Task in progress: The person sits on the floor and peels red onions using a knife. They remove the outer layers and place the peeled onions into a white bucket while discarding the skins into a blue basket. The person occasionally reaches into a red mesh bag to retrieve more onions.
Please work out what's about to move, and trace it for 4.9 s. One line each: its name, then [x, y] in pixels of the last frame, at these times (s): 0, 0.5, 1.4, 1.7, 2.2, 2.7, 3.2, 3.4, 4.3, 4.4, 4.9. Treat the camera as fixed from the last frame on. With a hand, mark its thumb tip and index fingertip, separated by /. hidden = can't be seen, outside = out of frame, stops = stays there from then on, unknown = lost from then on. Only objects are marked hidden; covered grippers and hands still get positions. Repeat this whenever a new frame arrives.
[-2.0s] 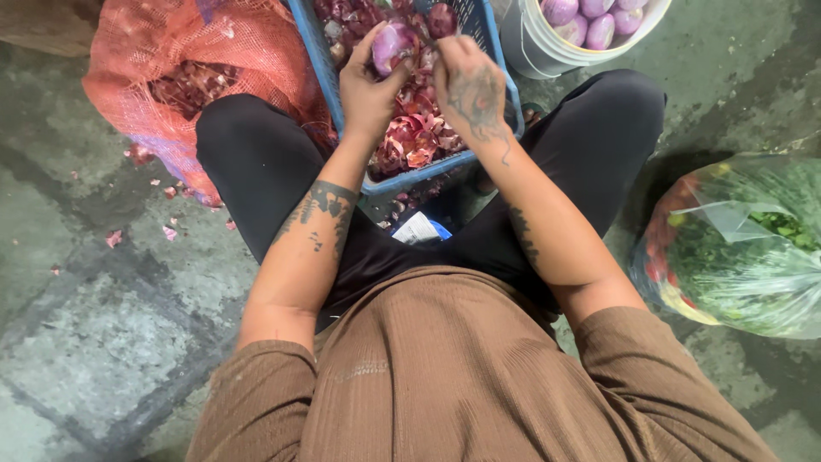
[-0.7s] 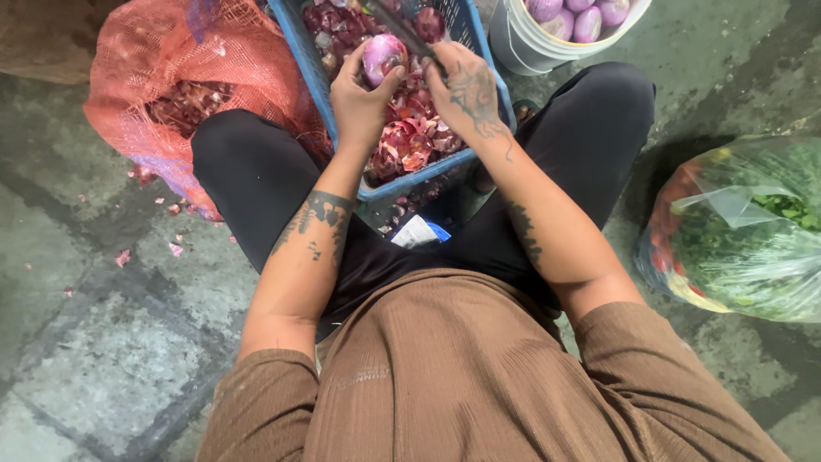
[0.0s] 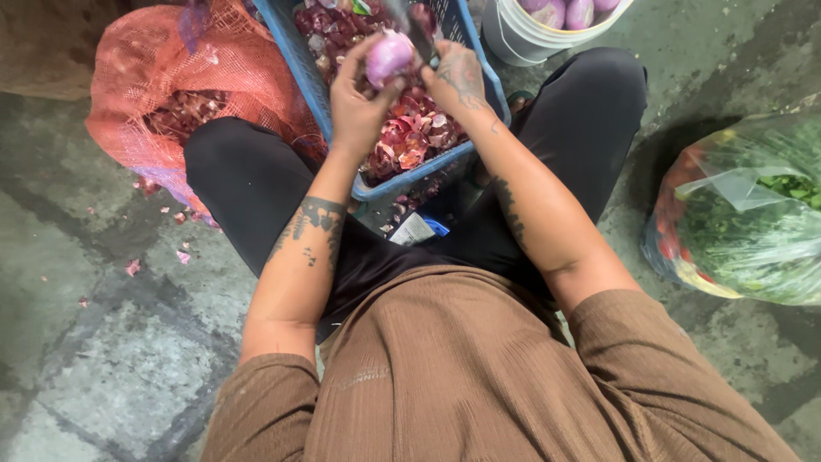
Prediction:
long kitchen knife: [416, 33] [372, 52] [409, 27] [398, 39] [412, 38] [374, 45] [380, 43] [382, 44] [389, 46] [391, 47] [420, 33]
purple onion: [391, 59] [369, 57] [379, 69] [386, 75] [366, 60] [359, 62] [365, 64] [367, 65] [379, 73] [383, 76] [385, 80]
left hand: [403, 85]/[382, 39] [385, 66]/[361, 34] [391, 80]/[371, 47] [397, 88]/[380, 49] [378, 76]/[354, 27] [381, 67]/[356, 48] [387, 72]/[361, 48] [388, 72]/[364, 51] [401, 89]/[374, 58] [402, 89]/[376, 53] [394, 99]/[379, 55]
right hand: [421, 66]/[426, 60] [404, 72]/[403, 63] [414, 54]/[419, 45] [404, 66]/[413, 57] [427, 66]/[431, 45] [404, 68]/[403, 60] [403, 66]/[401, 60] [401, 64]/[404, 58] [399, 66]/[405, 53] [402, 66]/[408, 56] [429, 59]/[433, 42]

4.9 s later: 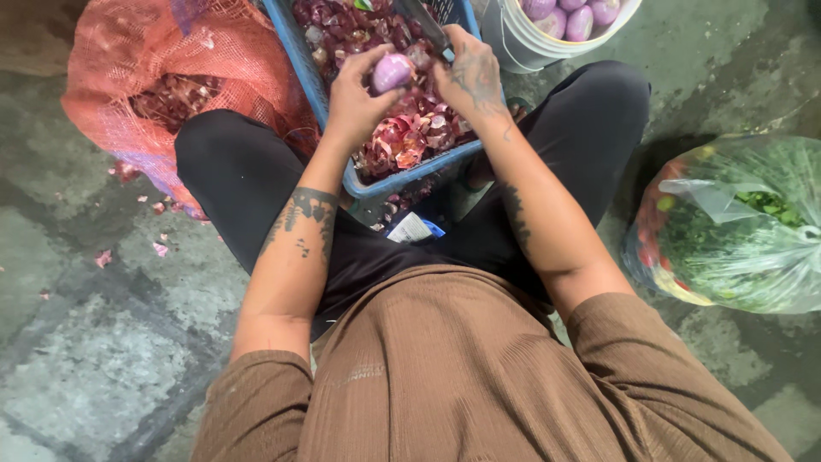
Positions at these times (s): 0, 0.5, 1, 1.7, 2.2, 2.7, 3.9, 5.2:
long kitchen knife: [430, 28] [397, 35] [424, 27] [407, 36] [405, 40] [425, 34] [418, 32] [401, 40]
left hand: [400, 93]/[387, 47] [394, 77]/[379, 44] [400, 85]/[388, 48] [403, 91]/[388, 42] [404, 92]/[394, 51] [404, 85]/[385, 40] [399, 86]/[386, 48] [391, 73]/[369, 44]
right hand: [437, 55]/[442, 39] [422, 60]/[428, 58] [424, 49]/[432, 39] [414, 78]/[418, 55] [416, 71]/[423, 65] [417, 72]/[420, 51] [428, 63]/[434, 48] [418, 61]/[421, 58]

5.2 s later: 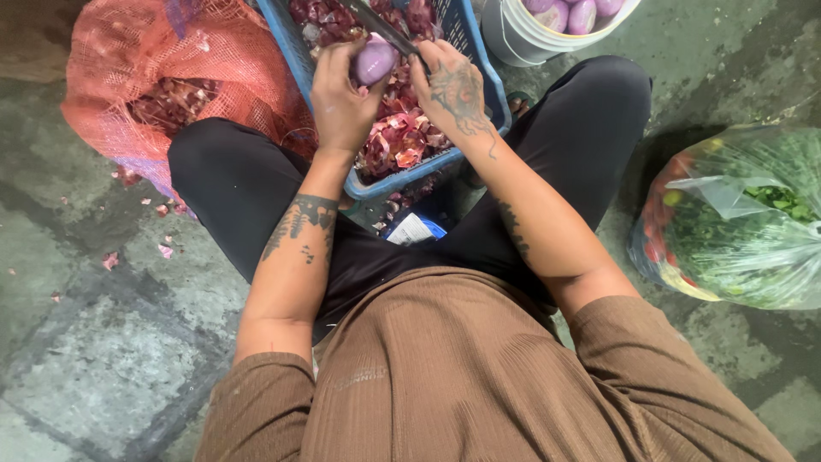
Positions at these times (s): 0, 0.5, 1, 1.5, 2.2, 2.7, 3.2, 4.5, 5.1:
long kitchen knife: [395, 37] [396, 38] [404, 34] [406, 37] [394, 77] [386, 86] [468, 50] [438, 40] [450, 36]
purple onion: [375, 60] [379, 60] [371, 57] [364, 51] outside outside outside stops
left hand: [386, 72]/[362, 43] [387, 78]/[362, 45] [358, 56]/[361, 42] [344, 50]/[361, 50] outside unknown
right hand: [414, 58]/[416, 54] [414, 58]/[418, 59] [399, 63]/[407, 29] [398, 69]/[407, 50] [416, 91]/[417, 90] [409, 108]/[407, 90] [469, 96]/[482, 77] [449, 84]/[453, 84] [461, 85]/[463, 83]

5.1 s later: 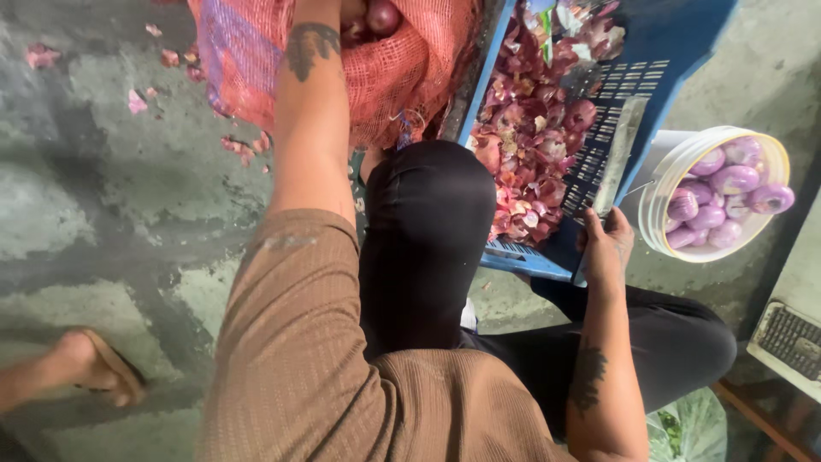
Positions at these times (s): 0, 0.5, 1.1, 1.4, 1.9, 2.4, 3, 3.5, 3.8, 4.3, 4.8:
long kitchen knife: [613, 173] [605, 164] [588, 178] [599, 182] [586, 165] [602, 175] [573, 138] [569, 178] [589, 182] [594, 180] [602, 179]
pinkish red onion: hidden outside [551, 163] [567, 175] [549, 169] [570, 177] [565, 158] [550, 138] [539, 146] [568, 175] [575, 174]
left hand: [362, 20]/[354, 8] outside [551, 125]/[521, 135] [504, 164]/[507, 140] [555, 162]/[555, 143] [572, 180]/[580, 152] [578, 166]/[571, 129] [549, 137]/[548, 108] [547, 135]/[543, 123] [570, 179]/[577, 154] [577, 182]/[585, 154]
right hand: [587, 210]/[586, 208] [575, 196]/[574, 194] [565, 184]/[576, 167] [569, 185]/[577, 171] [550, 181]/[579, 166] [545, 197]/[592, 198] [548, 186]/[560, 188] [536, 200]/[539, 194] [545, 198]/[581, 184] [542, 193]/[589, 195] [545, 189]/[601, 195]

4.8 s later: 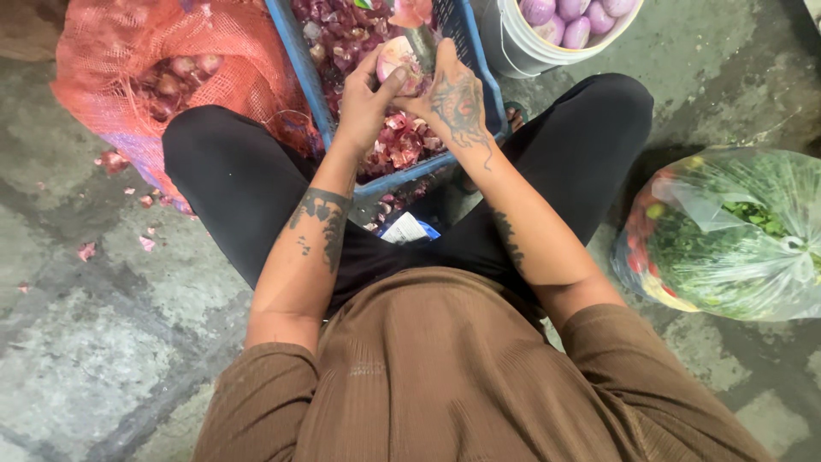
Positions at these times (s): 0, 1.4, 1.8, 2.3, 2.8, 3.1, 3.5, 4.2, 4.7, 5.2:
long kitchen knife: [422, 49] [400, 99] [403, 43] [400, 52] [388, 55] [407, 74] [407, 66] [389, 61] [413, 70] [389, 49]
pinkish red onion: [399, 65] [359, 53] [366, 61] [385, 69] [371, 69] [378, 61] [386, 67] [382, 67] stops
left hand: [403, 71]/[400, 42] [359, 55]/[350, 33] [347, 51]/[378, 56] [401, 85]/[390, 57] [395, 79]/[374, 54] [392, 76]/[371, 52] [399, 80]/[374, 62] [393, 75]/[374, 54] [392, 75]/[376, 56] [388, 71]/[370, 64]
right hand: [387, 99]/[436, 61] [386, 124]/[392, 112] [425, 74]/[429, 63] [428, 78]/[430, 71] [423, 81]/[425, 72] [429, 86]/[431, 83] [430, 76]/[431, 65] [424, 82]/[424, 72] [435, 85]/[435, 77] [429, 76]/[429, 67]

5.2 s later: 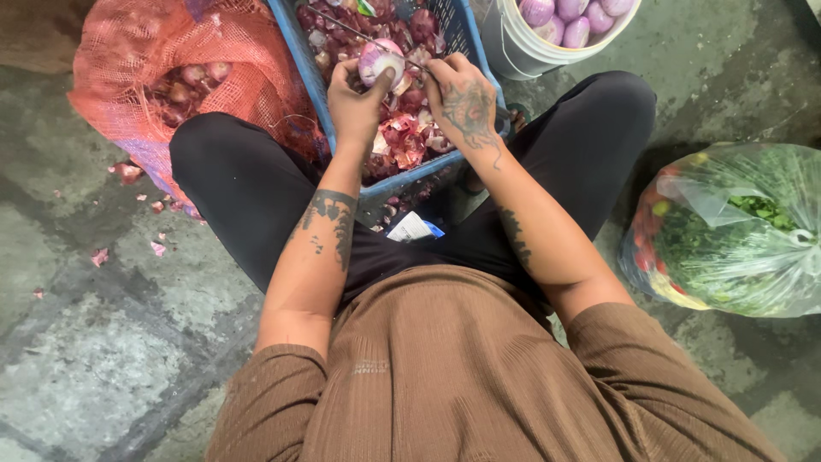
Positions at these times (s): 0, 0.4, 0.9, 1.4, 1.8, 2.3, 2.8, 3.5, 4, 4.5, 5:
long kitchen knife: [389, 50] [422, 44] [444, 34] [404, 64] [409, 50] [419, 48] [416, 54] [419, 53] [432, 38] [405, 49] hidden
pinkish red onion: [381, 64] [376, 61] [387, 71] [383, 63] [389, 61] [382, 62] [378, 63] [375, 59] [380, 59] [393, 97] hidden
left hand: [389, 72]/[371, 66] [367, 61]/[366, 54] [370, 66]/[383, 62] [373, 66]/[382, 53] [380, 77]/[375, 44] [390, 78]/[366, 42] [395, 80]/[361, 42] [390, 77]/[356, 42] [371, 68]/[375, 48] [367, 76]/[398, 97] [410, 32]/outside
right hand: [429, 75]/[428, 66] [435, 68]/[437, 58] [423, 54]/[438, 55] [424, 80]/[419, 63] [433, 71]/[429, 55] [437, 71]/[435, 58] [438, 73]/[435, 62] [438, 71]/[434, 61] [441, 63]/[446, 47] [399, 97]/[421, 51] [629, 8]/[663, 11]

